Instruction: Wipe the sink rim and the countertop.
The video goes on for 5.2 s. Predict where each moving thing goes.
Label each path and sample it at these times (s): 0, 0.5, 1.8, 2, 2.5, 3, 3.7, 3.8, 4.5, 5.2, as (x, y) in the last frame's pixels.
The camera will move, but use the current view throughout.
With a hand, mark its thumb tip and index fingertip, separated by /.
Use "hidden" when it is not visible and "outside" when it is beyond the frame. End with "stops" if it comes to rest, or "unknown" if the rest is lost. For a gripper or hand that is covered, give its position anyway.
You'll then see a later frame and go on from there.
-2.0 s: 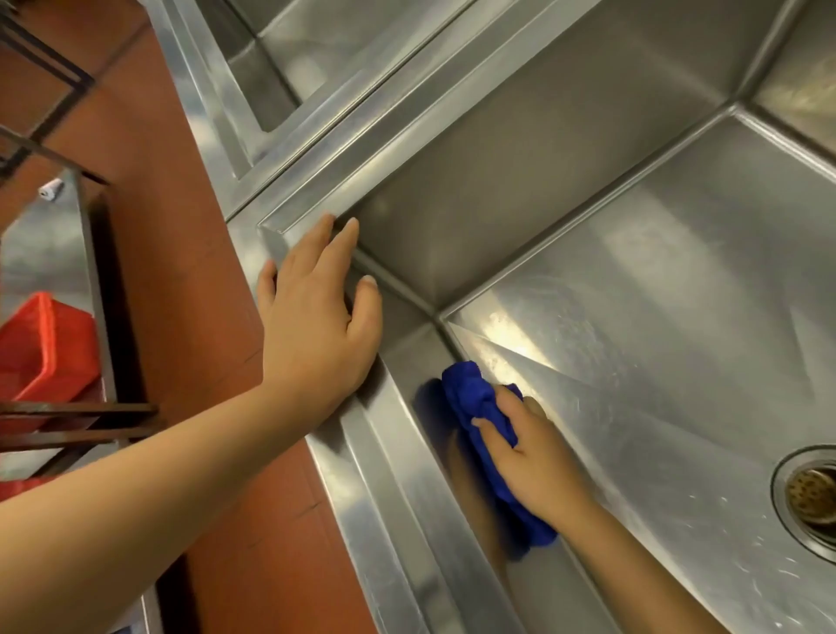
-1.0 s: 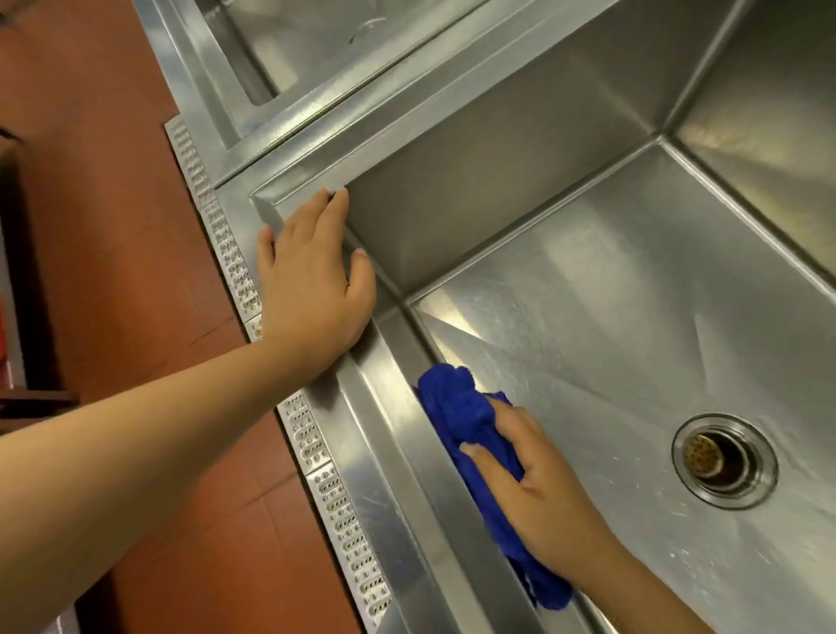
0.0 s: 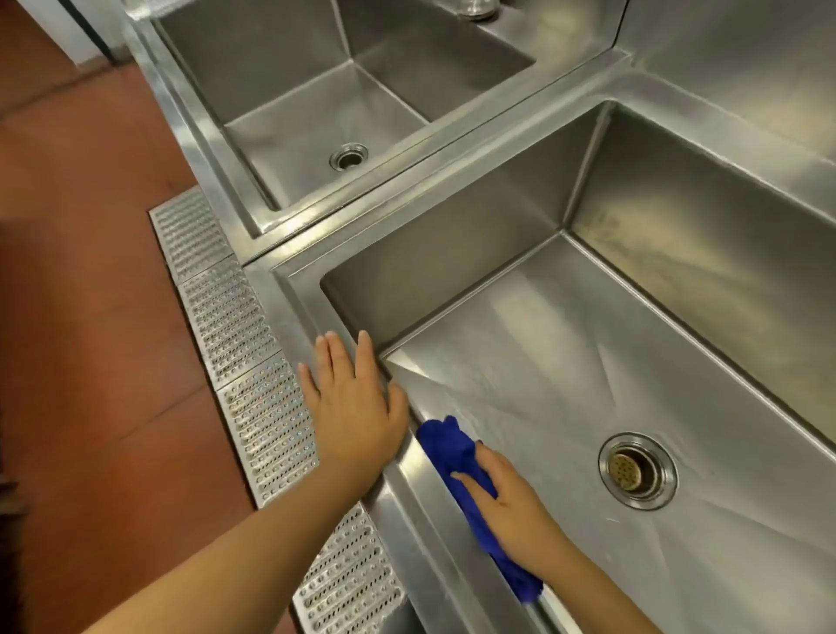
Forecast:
blue cleaning cloth: (475, 497) (465, 491) (468, 494) (477, 503) (515, 557) (506, 550) (515, 563) (507, 553) (522, 574) outside
left hand: (390, 374)/(358, 325) (388, 377)/(363, 324) (385, 380)/(369, 329) (388, 377)/(371, 329) (422, 407)/(391, 352) (447, 452)/(420, 395) (449, 455)/(419, 399) (449, 456)/(420, 400) (444, 452)/(422, 403) (444, 450)/(417, 401)
right hand: (458, 474)/(455, 472) (451, 468)/(441, 450) (454, 474)/(449, 475) (459, 482)/(458, 485) (496, 531)/(483, 527) (493, 527)/(490, 529) (499, 529)/(499, 543) (493, 523)/(497, 537) (507, 537)/(507, 555) outside

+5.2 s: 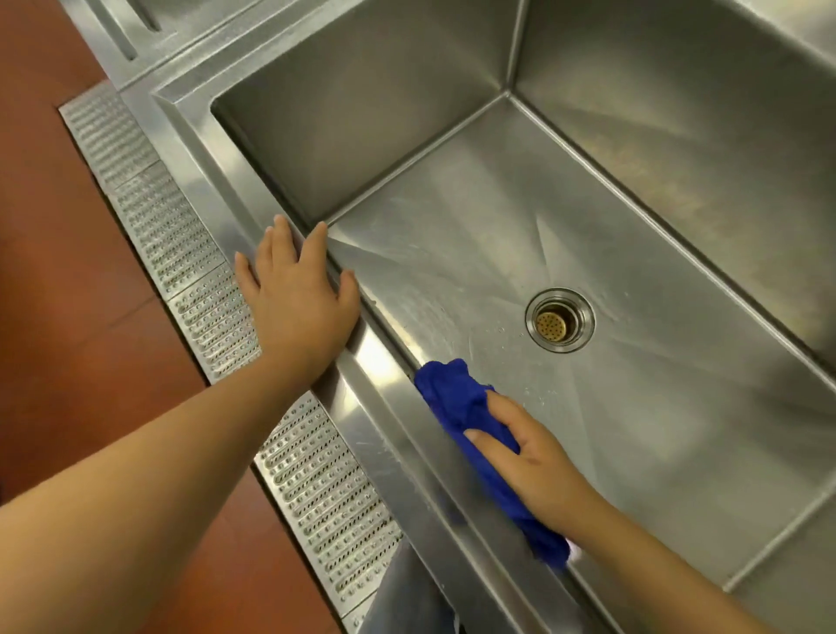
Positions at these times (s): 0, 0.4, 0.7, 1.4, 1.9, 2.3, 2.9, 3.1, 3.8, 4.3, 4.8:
blue cleaning cloth: (486, 452) (500, 465) (502, 474) (494, 469) (499, 474) (510, 486) (545, 538) (561, 553) (604, 608) (596, 607) (580, 584)
left hand: (345, 263)/(318, 220) (358, 275)/(307, 223) (408, 330)/(348, 277) (404, 330)/(366, 275) (405, 329)/(370, 278) (403, 332)/(368, 281) (408, 336)/(368, 284) (410, 336)/(369, 285) (587, 502)/(558, 418) (581, 507)/(550, 432) (563, 494)/(534, 448)
right hand: (465, 429)/(451, 419) (483, 443)/(477, 442) (489, 450)/(477, 444) (483, 443)/(486, 458) (492, 451)/(489, 464) (502, 465)/(494, 478) (529, 513)/(525, 515) (544, 527)/(534, 526) (585, 584)/(566, 562) (587, 589)/(575, 586) (577, 574)/(569, 571)

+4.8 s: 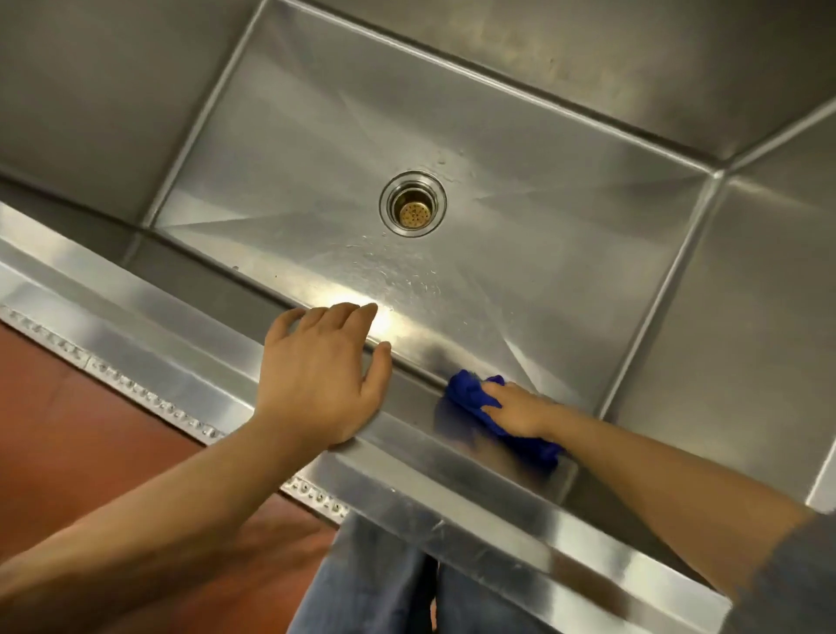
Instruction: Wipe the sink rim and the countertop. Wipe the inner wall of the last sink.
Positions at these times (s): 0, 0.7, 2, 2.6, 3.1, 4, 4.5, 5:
blue cleaning cloth: (496, 418) (578, 464) (607, 379) (724, 386) (683, 439) (690, 479) (713, 484) (645, 441)
left hand: (382, 342)/(368, 319) (412, 356)/(399, 309) (455, 290)/(469, 266) (700, 324)/(741, 289) (720, 389)/(715, 376) (716, 428)/(687, 426) (722, 431)/(710, 433) (651, 411)/(647, 407)
right hand: (491, 411)/(484, 412) (572, 456)/(533, 426) (600, 354)/(611, 310) (711, 389)/(802, 336) outside outside outside outside

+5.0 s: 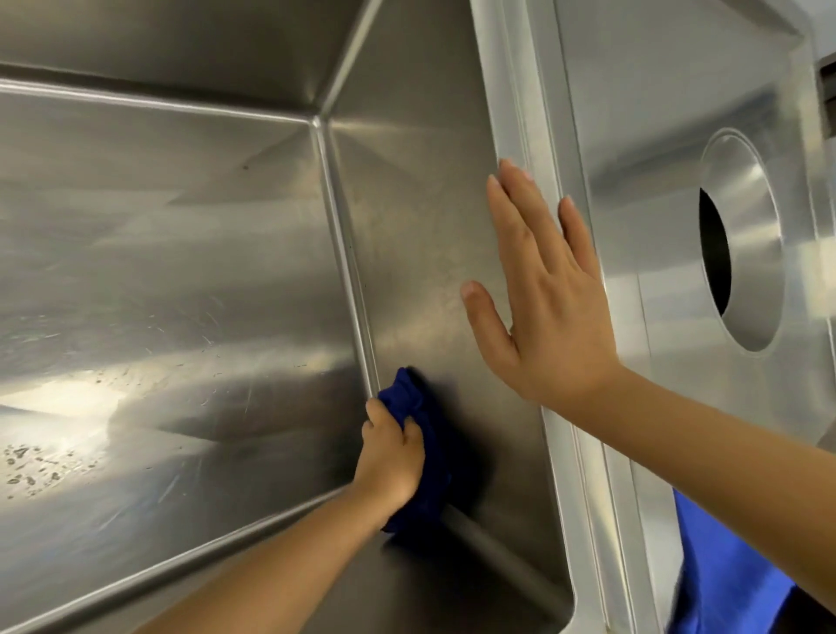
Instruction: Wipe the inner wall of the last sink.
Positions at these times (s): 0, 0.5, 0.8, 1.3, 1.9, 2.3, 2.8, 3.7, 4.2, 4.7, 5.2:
blue cleaning cloth: (418, 451) (448, 429) (450, 393) (438, 365) (387, 367) (376, 359) (437, 307) (395, 289) (371, 298) (380, 312) (469, 205)
left hand: (406, 417)/(401, 415) (433, 380)/(434, 380) (436, 342)/(441, 339) (425, 345)/(431, 328) (377, 333)/(376, 325) (364, 330)/(362, 318) (424, 259)/(435, 248) (386, 237)/(389, 227) (359, 256)/(358, 248) (367, 276)/(369, 268) (461, 165)/(474, 149)
right hand: (474, 268)/(499, 181) (499, 242)/(500, 165) (488, 141)/(487, 71) (488, 147)/(491, 71) (488, 149)/(489, 76) (493, 144)/(490, 76) (506, 64)/(479, 14) stops

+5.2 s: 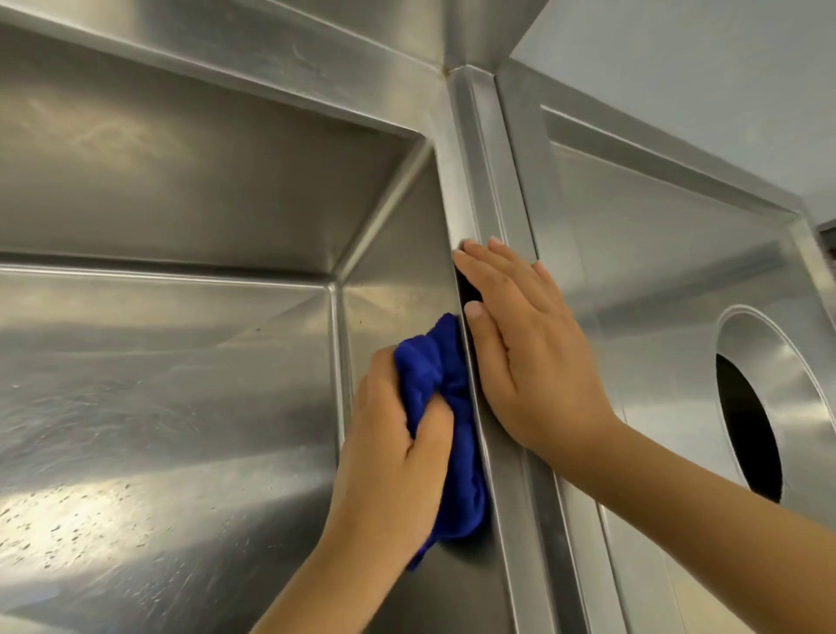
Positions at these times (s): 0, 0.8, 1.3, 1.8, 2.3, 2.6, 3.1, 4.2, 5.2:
blue cleaning cloth: (444, 431) (400, 406) (442, 364) (399, 363) (353, 426) (423, 287) (411, 244) (261, 373) (340, 148)
left hand: (439, 385)/(449, 376) (393, 352)/(402, 346) (427, 323)/(431, 308) (384, 320)/(389, 310) (342, 390)/(337, 388) (407, 245)/(412, 233) (399, 198)/(399, 194) (219, 417)/(233, 306) (144, 412)/(183, 314)
right hand: (479, 300)/(460, 251) (477, 258)/(450, 208) (469, 216)/(448, 169) (469, 215)/(447, 174) (468, 216)/(447, 170) (466, 216)/(446, 174) (465, 212)/(446, 170) (348, 301)/(287, 247) (332, 204)/(361, 131)

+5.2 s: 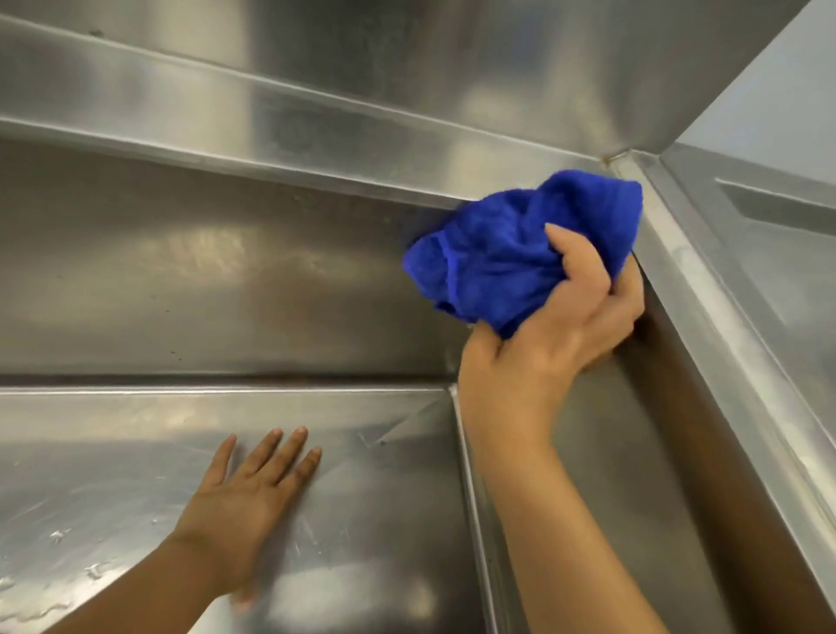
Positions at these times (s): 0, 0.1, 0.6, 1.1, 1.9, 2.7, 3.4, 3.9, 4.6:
blue cleaning cloth: (522, 251) (505, 270) (470, 307) (451, 333) (435, 351) (436, 352) (409, 206) (401, 263) (338, 373)
left hand: (268, 550)/(314, 433) (267, 560)/(323, 433) (258, 575)/(309, 437) (255, 578)/(311, 436) (252, 581)/(313, 443) (254, 566)/(313, 438) (253, 590)/(309, 439) (253, 557)/(313, 433) (255, 549)/(315, 433)
right hand: (502, 311)/(560, 231) (477, 317)/(515, 262) (442, 343)/(490, 285) (428, 366)/(468, 313) (413, 379)/(446, 348) (426, 374)/(456, 312) (374, 273)/(403, 216) (379, 316)/(409, 254) (346, 424)/(341, 379)

